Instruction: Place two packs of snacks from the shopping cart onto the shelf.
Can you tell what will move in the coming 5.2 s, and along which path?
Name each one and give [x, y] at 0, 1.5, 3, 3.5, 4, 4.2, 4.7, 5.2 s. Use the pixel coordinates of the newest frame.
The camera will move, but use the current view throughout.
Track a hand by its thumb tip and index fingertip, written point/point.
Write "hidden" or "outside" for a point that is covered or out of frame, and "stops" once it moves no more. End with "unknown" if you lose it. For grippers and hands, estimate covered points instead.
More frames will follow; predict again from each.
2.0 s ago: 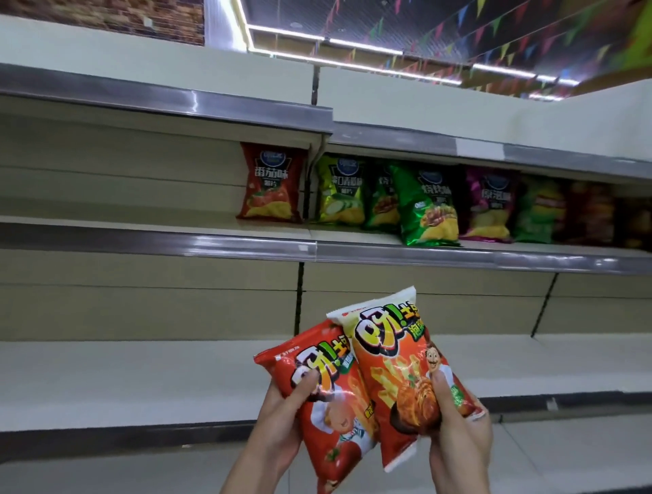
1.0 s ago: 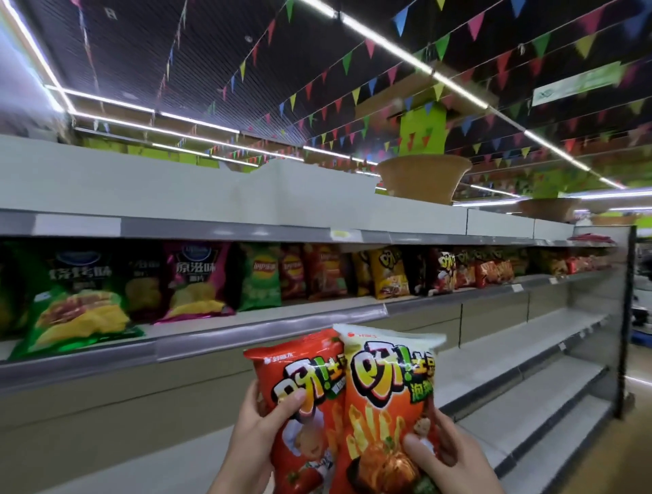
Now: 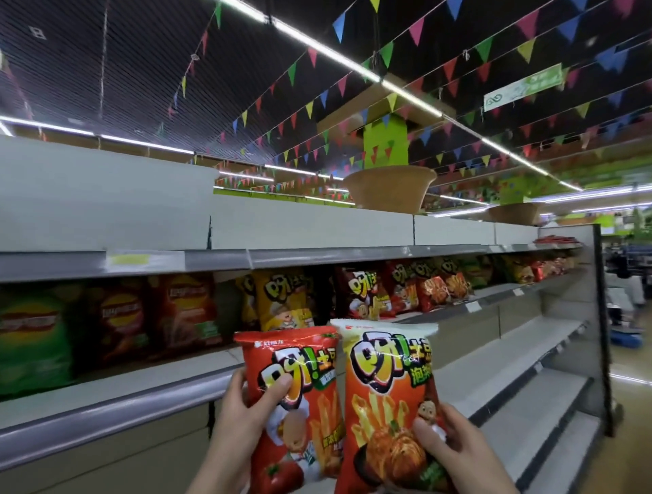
red tomato potato-stick snack bag: [295, 409] [457, 318] [406, 316] [393, 307] [380, 299] [375, 296] [379, 296] [394, 292]
orange potato-stick snack bag with white top: [392, 409] [513, 306] [508, 288] [504, 286] [499, 285] [498, 284] [488, 284] [477, 285]
left hand: [301, 378]/[275, 362] [458, 298]/[443, 294] [428, 290]/[410, 299] unknown
right hand: [414, 444]/[404, 405] [541, 309]/[511, 306] [534, 289]/[501, 295] unknown

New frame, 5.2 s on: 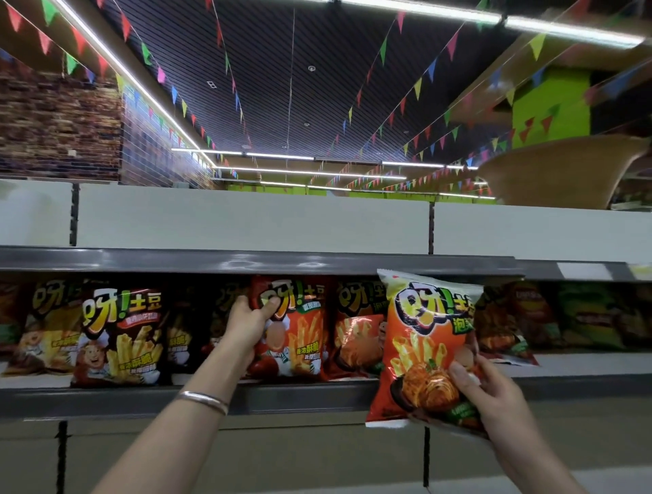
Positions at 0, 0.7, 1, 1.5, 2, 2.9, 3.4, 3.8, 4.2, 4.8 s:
orange potato-stick snack bag with white top: [428, 351] [463, 366] [485, 367] [388, 332] [364, 337] [353, 333] [363, 330] [365, 329] stops
left hand: [278, 295]/[261, 298] [277, 301]/[243, 295] [286, 303]/[256, 295] [333, 334]/[309, 302] [378, 347]/[348, 292] [382, 374]/[375, 313] [385, 377]/[373, 320] [360, 378]/[349, 317] [361, 335]/[358, 297] [359, 332]/[355, 299]
right hand: [455, 365]/[457, 340] [485, 384]/[486, 363] [521, 398]/[505, 372] [412, 318]/[425, 308] [394, 322]/[409, 307] [363, 330]/[370, 292] [369, 339]/[378, 298] [358, 352]/[375, 298] [353, 354]/[369, 298] [353, 362]/[378, 296]

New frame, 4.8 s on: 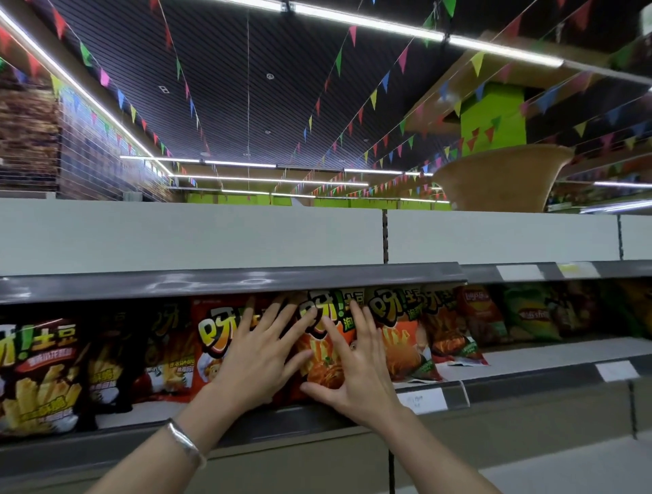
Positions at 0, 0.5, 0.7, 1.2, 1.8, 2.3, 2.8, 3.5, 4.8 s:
left hand: [308, 349]/[305, 314] [298, 363]/[294, 321] [258, 401]/[259, 358] outside unknown
right hand: [302, 382]/[325, 311] [311, 361]/[322, 315] [268, 388]/[271, 347] outside unknown

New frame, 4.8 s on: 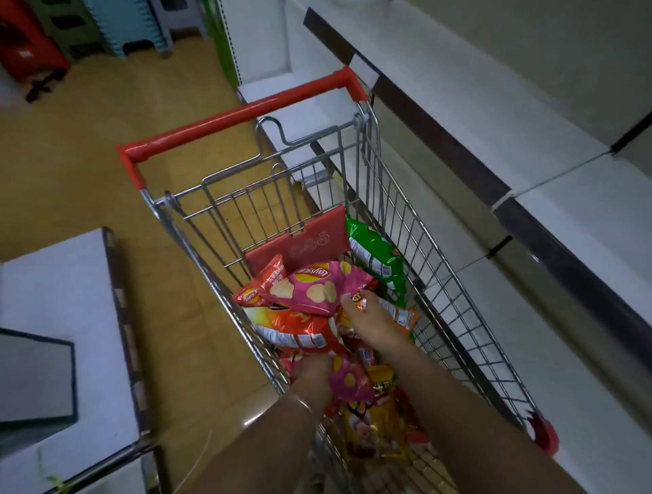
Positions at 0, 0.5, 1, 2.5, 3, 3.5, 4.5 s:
large pink Lay's chip bag: [320, 285] [321, 288] [452, 315] hidden hidden hidden hidden
small pink Lay's chip bag: [346, 379] [376, 380] [418, 381] hidden hidden hidden hidden
right hand: [343, 293]/[362, 290] [325, 289]/[342, 291] [501, 341]/[466, 255] unknown

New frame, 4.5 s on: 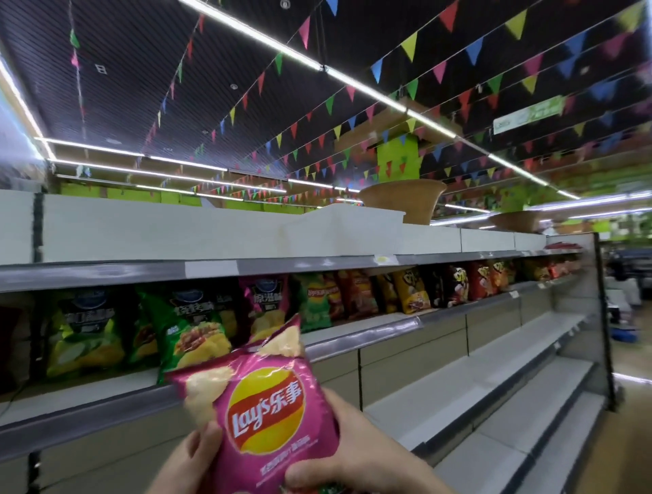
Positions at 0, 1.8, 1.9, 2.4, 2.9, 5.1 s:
large pink Lay's chip bag: hidden [374, 331] [381, 328] [391, 322] [392, 333] hidden
small pink Lay's chip bag: hidden [314, 376] [325, 367] [338, 351] [336, 357] hidden

